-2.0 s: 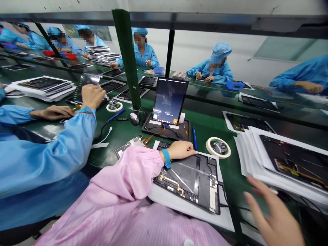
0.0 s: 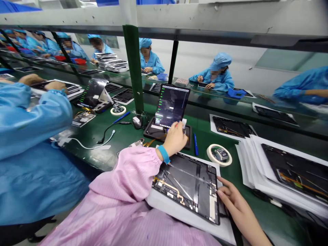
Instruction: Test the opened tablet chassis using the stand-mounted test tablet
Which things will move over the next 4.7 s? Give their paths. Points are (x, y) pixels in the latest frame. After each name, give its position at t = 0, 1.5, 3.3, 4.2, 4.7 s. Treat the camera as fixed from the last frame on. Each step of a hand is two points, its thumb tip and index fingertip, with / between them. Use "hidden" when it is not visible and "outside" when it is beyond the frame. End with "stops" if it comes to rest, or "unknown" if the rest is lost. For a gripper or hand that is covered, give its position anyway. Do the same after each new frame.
black test cable with plug: (220, 193) (220, 193) (220, 193) (220, 193) (242, 198)
left hand: (185, 134)/(186, 126) (195, 135)/(192, 129) (206, 166)/(198, 167) stops

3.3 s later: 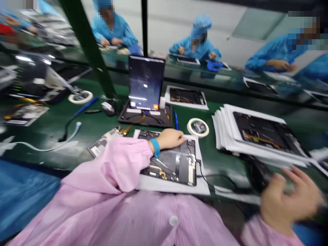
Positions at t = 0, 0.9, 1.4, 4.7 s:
black test cable with plug: (199, 161) (201, 163) (218, 162) (201, 161)

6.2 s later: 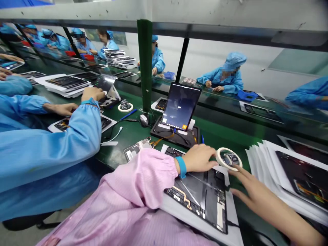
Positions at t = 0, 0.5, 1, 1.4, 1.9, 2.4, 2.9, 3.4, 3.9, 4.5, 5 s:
opened black tablet chassis on white sheet: (195, 191) (195, 191) (195, 191) (195, 191) (195, 191) (195, 191) (195, 191) (195, 191) (195, 191) (186, 182) (186, 182)
blue pen: (202, 139) (205, 140) (254, 175) (254, 193) (239, 197) (251, 197) (248, 203) (246, 189) (201, 143) stops
black test cable with plug: (232, 202) (232, 202) (232, 202) (229, 196) (227, 188) (227, 181) (226, 174) (226, 166) hidden hidden hidden
orange flex ribbon cable: hidden (168, 160) (168, 160) hidden hidden hidden hidden hidden (177, 169) (175, 166) (179, 151)
left hand: (218, 162)/(213, 157) (164, 121)/(162, 118) (178, 138)/(175, 136) (182, 174)/(178, 168) (183, 171)/(177, 167) (180, 173)/(175, 167) (180, 174)/(175, 167) (181, 172)/(174, 167) (175, 166)/(173, 167) (175, 165)/(174, 167) (181, 155)/(181, 154)
right hand: (230, 185)/(226, 171) (207, 144)/(203, 139) (251, 168)/(243, 172) (237, 181)/(234, 179) (230, 191)/(227, 183) (225, 184)/(229, 187) (222, 188)/(227, 192) (223, 169)/(223, 166) (213, 135)/(218, 130) (195, 161)/(198, 159) (197, 160)/(200, 162)

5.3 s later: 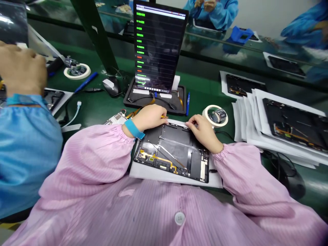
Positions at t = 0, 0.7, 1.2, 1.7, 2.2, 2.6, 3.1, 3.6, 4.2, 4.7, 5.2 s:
opened black tablet chassis on white sheet: (173, 150) (169, 152) (260, 26) (128, 54) stops
opened black tablet chassis on white sheet: (245, 85) (245, 85) (245, 85) (245, 85) (233, 79) (227, 79) (220, 74) (217, 73) (196, 153) (182, 145) (184, 147)
orange flex ribbon cable: (164, 117) (150, 91) (158, 105) (162, 109) (161, 112) (161, 111) (161, 110) (163, 104) (150, 93) (168, 124) (169, 131)
left hand: (169, 122)/(164, 120) (161, 90)/(154, 100) (169, 105)/(164, 110) (170, 108)/(166, 112) (170, 111)/(167, 115) (170, 111)/(166, 115) (169, 111)/(165, 114) (171, 97)/(164, 113) (151, 90)/(154, 95) (171, 126)/(171, 128) (168, 132)/(170, 135)
right hand: (187, 122)/(190, 125) (184, 126)/(189, 128) (239, 53)/(236, 58) (215, 43)/(219, 42) (228, 91)/(231, 88) (219, 94)/(223, 89) (224, 82)/(227, 79) (235, 72)/(232, 73) (197, 185)/(175, 172) (175, 138)/(176, 136) (173, 136)/(175, 136)

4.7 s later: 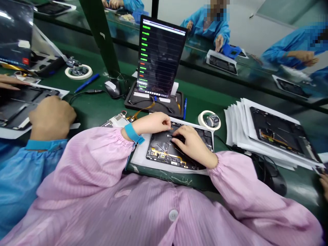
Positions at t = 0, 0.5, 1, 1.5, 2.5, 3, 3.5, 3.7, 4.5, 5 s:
orange flex ribbon cable: (167, 126) (167, 133) (167, 135) (167, 135) (161, 133) (166, 135) hidden hidden hidden hidden
left hand: (169, 128)/(169, 130) (166, 134)/(168, 137) (166, 134)/(169, 137) (170, 136)/(168, 137) (171, 97)/(172, 88) (183, 111)/(181, 105) (196, 133)/(190, 129) (194, 133)/(189, 130) (192, 134)/(188, 130) (195, 133)/(190, 130)
right hand: (173, 140)/(173, 138) (171, 137)/(173, 138) (171, 137)/(173, 138) (172, 137)/(173, 138) (173, 135)/(175, 137) (174, 137)/(174, 137) (218, 155)/(224, 161) (207, 162)/(212, 164) (220, 157)/(213, 154) (217, 158)/(212, 156)

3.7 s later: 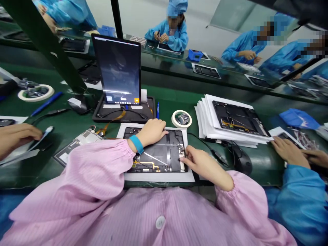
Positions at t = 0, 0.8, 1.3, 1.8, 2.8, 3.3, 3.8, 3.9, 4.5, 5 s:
left hand: (167, 132)/(163, 130) (166, 134)/(162, 131) (167, 132)/(163, 130) (169, 133)/(165, 131) (168, 134)/(163, 133) (170, 125)/(168, 125) (105, 96)/(105, 95) (109, 96)/(106, 97) (112, 98)/(106, 85) (120, 97)/(116, 85)
right hand: (182, 157)/(186, 158) (191, 149)/(186, 148) (189, 151)/(185, 150) (188, 155)/(185, 154) (190, 154)/(185, 150) stops

